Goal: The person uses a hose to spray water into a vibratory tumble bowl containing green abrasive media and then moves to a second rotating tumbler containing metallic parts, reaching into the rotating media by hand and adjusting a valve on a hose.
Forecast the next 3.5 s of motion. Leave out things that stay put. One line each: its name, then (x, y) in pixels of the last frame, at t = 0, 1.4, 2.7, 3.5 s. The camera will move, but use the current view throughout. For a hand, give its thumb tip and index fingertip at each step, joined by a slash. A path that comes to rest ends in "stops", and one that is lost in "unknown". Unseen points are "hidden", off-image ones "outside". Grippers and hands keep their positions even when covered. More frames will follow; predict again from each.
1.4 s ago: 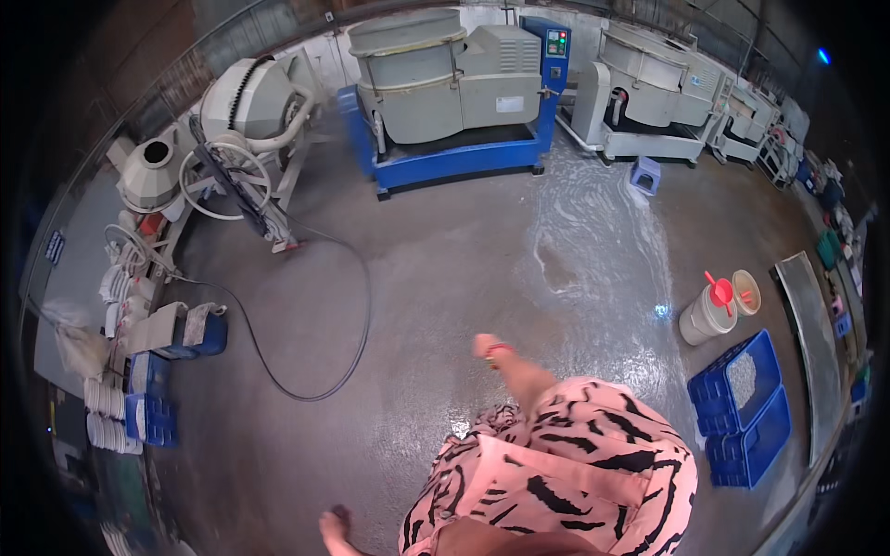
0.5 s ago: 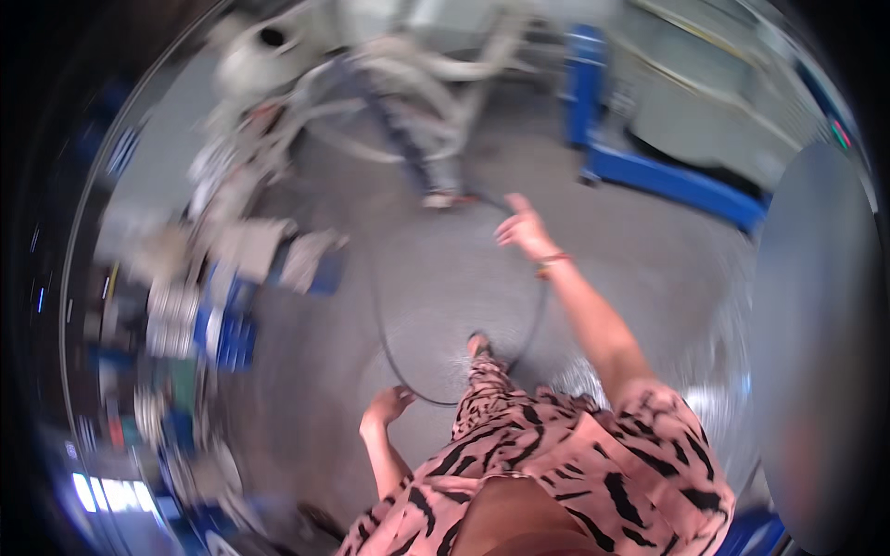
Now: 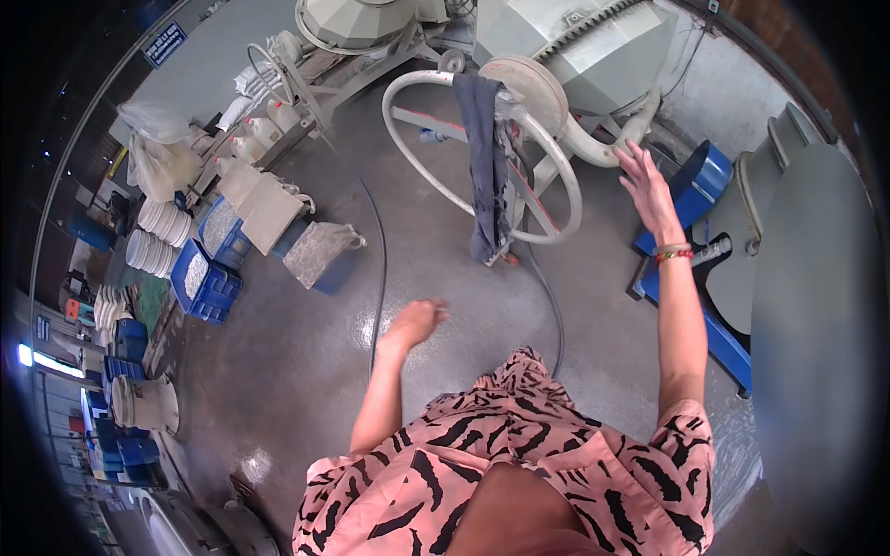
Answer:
grey water hose with blue valve: (556, 317) (683, 304) outside outside
left hand: (446, 315)/(443, 306) (579, 244)/(576, 244) outside outside
right hand: (650, 151)/(627, 142) (742, 265)/(738, 276) outside outside

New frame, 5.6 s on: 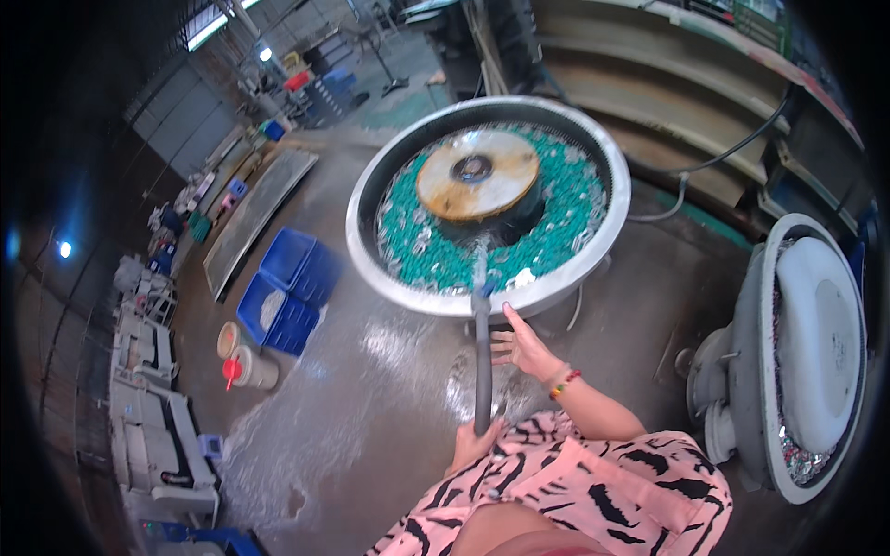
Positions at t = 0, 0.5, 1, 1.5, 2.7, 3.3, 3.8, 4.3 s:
grey water hose with blue valve: (483, 364) (526, 365) (524, 368) (491, 385) (455, 428) (493, 418) (504, 423) (479, 424)
left hand: (502, 416)/(497, 426) (541, 422)/(533, 429) (544, 427)/(537, 435) (514, 431)/(509, 445) (476, 469)/(469, 490) (518, 460)/(508, 483) (528, 465)/(520, 487) (509, 459)/(504, 480)
right hand: (506, 305)/(492, 318) (497, 288)/(499, 297) (503, 298)/(499, 301) (519, 304)/(505, 311) (636, 455)/(631, 459) (656, 438)/(651, 437) (657, 437)/(650, 436) (658, 423)/(654, 423)

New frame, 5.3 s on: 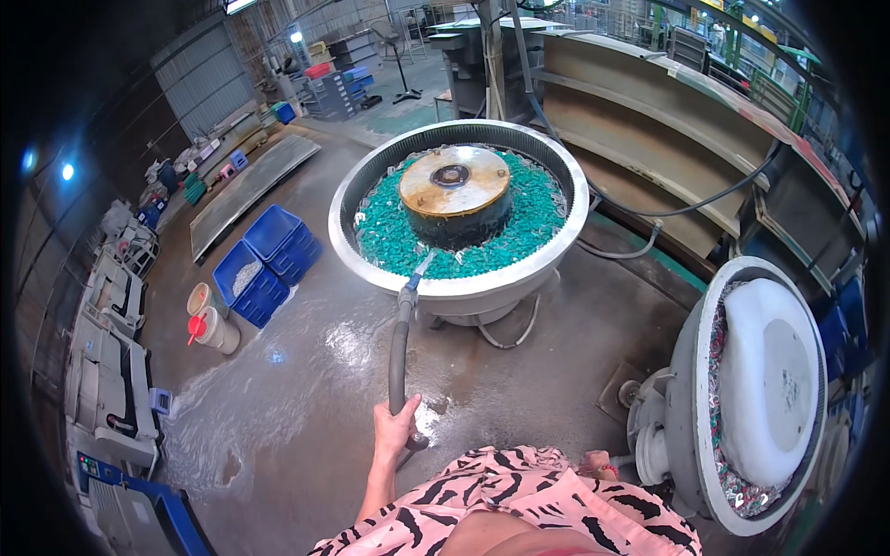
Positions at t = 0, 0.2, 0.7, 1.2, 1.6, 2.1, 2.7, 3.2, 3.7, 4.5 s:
grey water hose with blue valve: (398, 359) (398, 357) (407, 357) (410, 353) (407, 343) (401, 335) (398, 327) (398, 332) (393, 333) (414, 338)
left hand: (415, 398)/(406, 417) (418, 398)/(408, 416) (423, 391)/(415, 412) (398, 382)/(413, 415) (396, 372)/(407, 403) (386, 349)/(396, 379) (385, 341)/(390, 373) (387, 342)/(393, 374) (382, 348)/(393, 373) (405, 355)/(405, 392)
right hand: (581, 458)/(578, 458) (581, 461)/(580, 459) (586, 460)/(582, 461) (588, 458)/(585, 458) (586, 461)/(581, 464) (579, 469)/(575, 471) (580, 477)/(576, 480) (577, 479)/(571, 480) (575, 479)/(571, 481) (585, 475)/(582, 477)

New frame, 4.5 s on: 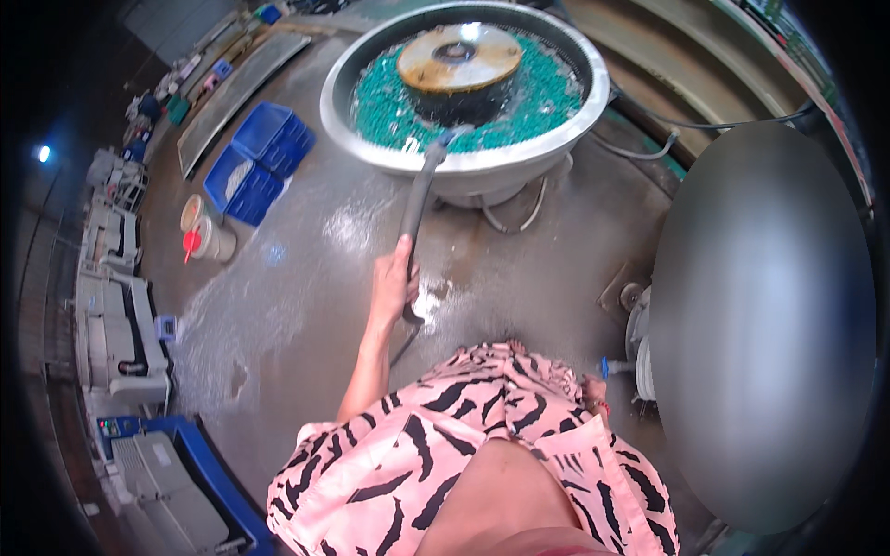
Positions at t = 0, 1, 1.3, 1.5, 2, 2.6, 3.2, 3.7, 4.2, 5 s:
grey water hose with blue valve: (413, 215) (394, 206) (396, 205) (399, 205) (398, 201) (391, 200) (383, 218) (348, 224) (358, 211) (359, 203)
left hand: (402, 235)/(403, 278) (375, 227)/(386, 263) (377, 223)/(386, 262) (380, 225)/(388, 263) (404, 240)/(390, 265) (399, 236)/(384, 263) (394, 253)/(383, 271) (367, 248)/(356, 271) (377, 239)/(366, 261) (377, 233)/(368, 253)
right hand: (585, 376)/(581, 377) (572, 385)/(569, 385) (571, 384)/(566, 385) (578, 379)/(572, 379) (574, 382)/(572, 378) (571, 387)/(567, 386) (561, 378)/(558, 376) (545, 370)/(543, 370) (560, 308)/(557, 306) (564, 314)/(561, 314)

